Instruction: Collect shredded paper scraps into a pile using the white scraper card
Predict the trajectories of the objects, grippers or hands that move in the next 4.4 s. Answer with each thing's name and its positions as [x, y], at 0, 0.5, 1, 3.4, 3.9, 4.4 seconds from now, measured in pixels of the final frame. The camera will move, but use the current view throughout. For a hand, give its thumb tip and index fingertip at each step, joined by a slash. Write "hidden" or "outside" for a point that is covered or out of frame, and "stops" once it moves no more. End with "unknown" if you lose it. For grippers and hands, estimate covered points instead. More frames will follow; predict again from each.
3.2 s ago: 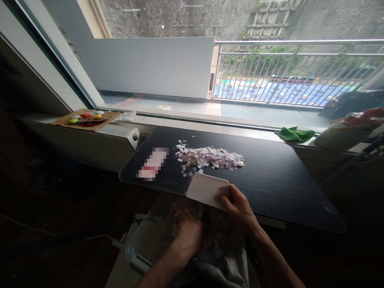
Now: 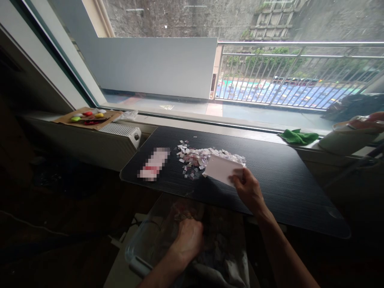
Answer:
white scraper card: [223, 170] [234, 177] [230, 178] [216, 179] stops
clear plastic bin: [188, 246] [188, 245] [188, 245] [197, 208] [197, 208] [198, 228]
left hand: [196, 235]/[198, 235] [197, 235]/[198, 235] [197, 235]/[199, 235] [152, 177]/[152, 170] unknown
right hand: [233, 177]/[234, 174] [245, 182]/[244, 178] [241, 182]/[239, 177] unknown

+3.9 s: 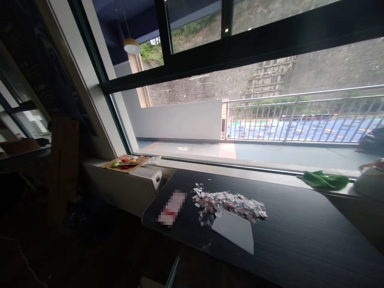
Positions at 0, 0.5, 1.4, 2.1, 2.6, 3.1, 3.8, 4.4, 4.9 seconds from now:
white scraper card: [234, 230] [234, 230] [234, 230] [235, 227] [256, 226] [256, 228] [252, 233] [240, 228] [242, 240]
clear plastic bin: [216, 274] outside outside outside outside outside outside outside outside

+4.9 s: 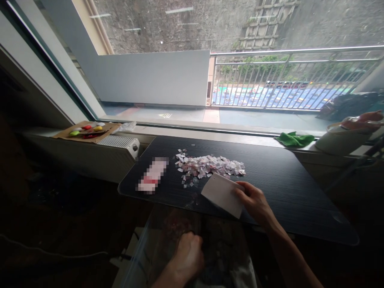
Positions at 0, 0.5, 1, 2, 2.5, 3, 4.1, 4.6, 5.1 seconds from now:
white scraper card: [223, 195] [211, 198] [210, 203] [206, 183] [196, 187] [199, 200] [214, 186] [209, 185] [206, 191]
right hand: [235, 190]/[231, 185] [224, 191]/[221, 187] [224, 196]/[219, 191] [216, 181]/[213, 175] [208, 183]/[204, 177] [211, 191]/[207, 187] [225, 183]/[223, 177] [221, 182]/[219, 177] [218, 187]/[216, 181]

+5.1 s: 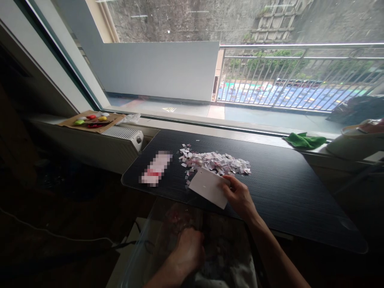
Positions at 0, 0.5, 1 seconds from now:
white scraper card: [209, 188] [200, 197] [200, 190]
right hand: [223, 184]/[220, 178] [213, 189]/[209, 185] [213, 184]/[209, 179]

